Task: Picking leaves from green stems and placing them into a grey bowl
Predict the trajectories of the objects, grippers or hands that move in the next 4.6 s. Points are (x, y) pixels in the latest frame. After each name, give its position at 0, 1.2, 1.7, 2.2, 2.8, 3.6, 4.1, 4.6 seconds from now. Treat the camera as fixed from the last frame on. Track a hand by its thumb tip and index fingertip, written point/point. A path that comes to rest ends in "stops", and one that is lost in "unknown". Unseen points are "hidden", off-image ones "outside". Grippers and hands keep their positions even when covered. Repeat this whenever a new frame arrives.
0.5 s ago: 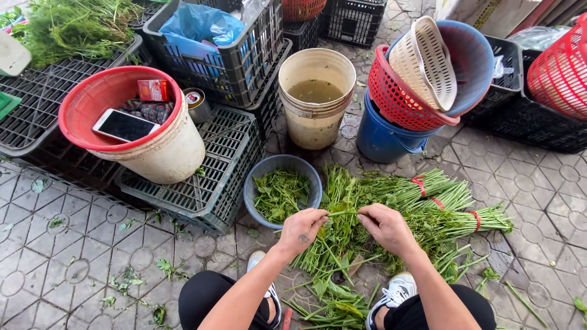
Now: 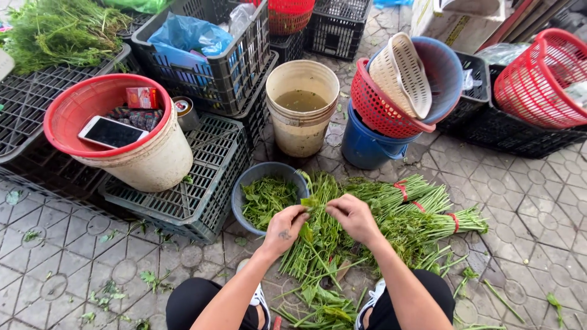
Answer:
leafy green stem: (315, 205) (310, 211) (305, 213) (308, 222) (352, 235) hidden hidden (378, 188)
left hand: (308, 214)/(310, 211) (313, 219)/(317, 219) (312, 224)/(312, 223) (303, 225)/(307, 224) (323, 229)/(320, 215) (232, 188)/(237, 186) (244, 185)/(245, 184) (294, 187)/(293, 180)
right hand: (329, 207)/(326, 205) (316, 202)/(314, 201) (402, 166)/(397, 163) (309, 204)/(308, 199) (384, 250)/(388, 248) (287, 247)/(287, 239) unknown

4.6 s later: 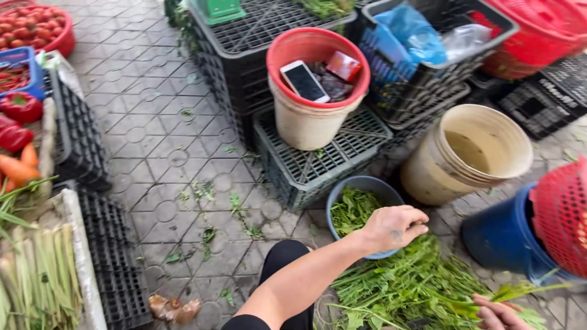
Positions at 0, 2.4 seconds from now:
left hand: (426, 229)/(427, 221) (405, 268)/(403, 263)
right hand: (494, 312)/(489, 306) (409, 315)/(401, 305)

